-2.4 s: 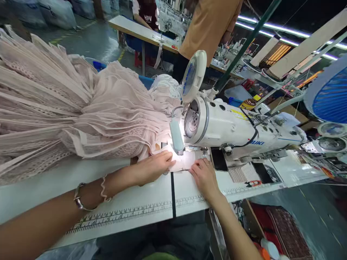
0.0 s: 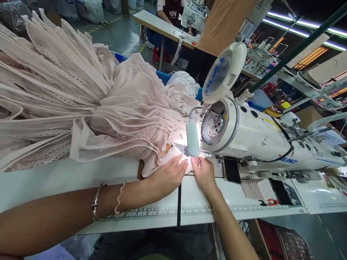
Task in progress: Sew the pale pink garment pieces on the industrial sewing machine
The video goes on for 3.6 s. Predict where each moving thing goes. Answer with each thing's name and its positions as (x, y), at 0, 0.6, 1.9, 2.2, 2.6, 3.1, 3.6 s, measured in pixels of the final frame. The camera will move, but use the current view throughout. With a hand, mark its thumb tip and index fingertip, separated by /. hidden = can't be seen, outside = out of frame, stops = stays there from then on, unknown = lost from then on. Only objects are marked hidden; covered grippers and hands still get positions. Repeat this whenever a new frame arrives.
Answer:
bundle of pale pink lace garment pieces: (98, 105) (99, 104) (108, 101) stops
left hand: (178, 172)/(188, 165) (178, 167)/(182, 170) (185, 164)/(188, 163) (185, 163)/(187, 163) (183, 162)/(187, 162) (179, 158)/(180, 163) (178, 163)/(183, 163)
right hand: (193, 158)/(193, 165) (192, 166)/(185, 157) (197, 162)/(187, 159) (196, 161)/(187, 160) (198, 161)/(189, 159) (199, 165)/(187, 158) (202, 163)/(191, 161)

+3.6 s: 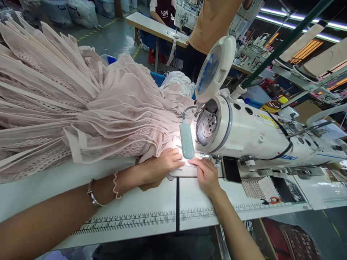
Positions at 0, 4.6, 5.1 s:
left hand: (175, 165)/(181, 165) (172, 155)/(173, 154) unknown
right hand: (200, 164)/(188, 162) (198, 166)/(186, 155) (198, 164)/(186, 153)

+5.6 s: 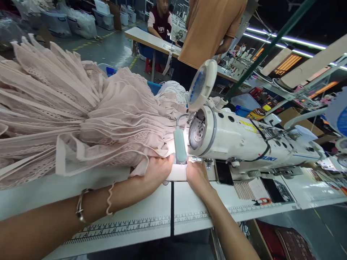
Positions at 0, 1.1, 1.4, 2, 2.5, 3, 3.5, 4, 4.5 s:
bundle of pale pink lace garment pieces: (92, 117) (119, 116) (117, 116) (95, 115) (93, 117) (93, 116) (92, 115) (91, 113) (96, 113)
small pale pink fastener tab: hidden (259, 187) (192, 177) (183, 171) (184, 170) (181, 170) (184, 170) stops
left hand: (165, 169)/(167, 168) (172, 177)/(180, 171) (170, 175)/(179, 167) (170, 174)/(178, 168) (172, 179)/(182, 171) (173, 173)/(179, 169) (176, 176)/(184, 169) (176, 174)/(183, 168) (177, 170)/(182, 168)
right hand: (190, 163)/(183, 161) (257, 184)/(253, 185) (198, 170)/(196, 171) (188, 168)/(186, 170) (187, 165)/(186, 169) (184, 171)/(178, 166) (190, 168)/(180, 164) (190, 168)/(179, 162) (189, 167)/(181, 165)

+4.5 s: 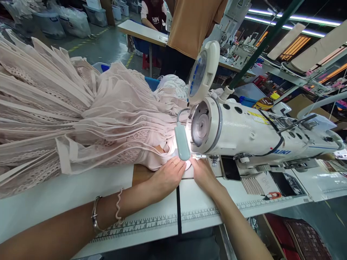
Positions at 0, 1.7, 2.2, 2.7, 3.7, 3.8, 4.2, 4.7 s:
bundle of pale pink lace garment pieces: (92, 114) (90, 114) (88, 117) (88, 117) (87, 119) (87, 119) (87, 119) (92, 116)
left hand: (181, 169)/(186, 166) (168, 168)/(178, 165) unknown
right hand: (193, 164)/(185, 162) (195, 166)/(183, 162) (198, 164)/(186, 162) (196, 165)/(185, 166) (197, 166)/(186, 166) (196, 166)/(185, 166) (194, 168)/(183, 171) (194, 169)/(182, 169)

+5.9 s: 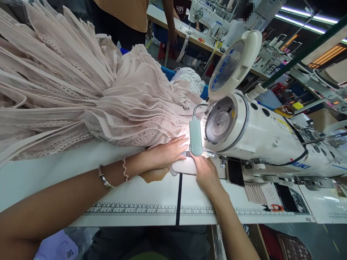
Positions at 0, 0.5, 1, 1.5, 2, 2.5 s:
left hand: (186, 155)/(191, 148) (179, 154)/(178, 158) (186, 152)/(185, 151) stops

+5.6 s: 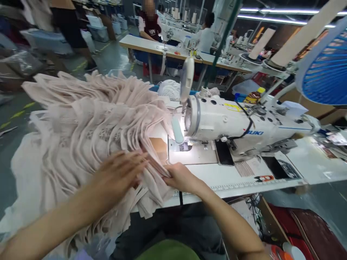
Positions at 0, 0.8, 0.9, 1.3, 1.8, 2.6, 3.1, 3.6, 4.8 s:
bundle of pale pink lace garment pieces: (95, 144) (104, 138) (106, 136) (118, 129) (111, 133) (107, 133) (116, 131) (116, 133) (96, 135)
small pale pink fastener tab: hidden (200, 154) (201, 155) (197, 156) (191, 158) (188, 160) (187, 158) (183, 157) (183, 157)
right hand: (163, 178)/(160, 179) (199, 149)/(202, 146) (203, 150)/(206, 146) (200, 156)/(196, 156) (197, 160)/(192, 160) (194, 164)/(190, 165) (192, 160)/(187, 158) (188, 154)/(186, 157) (185, 153)/(183, 157)

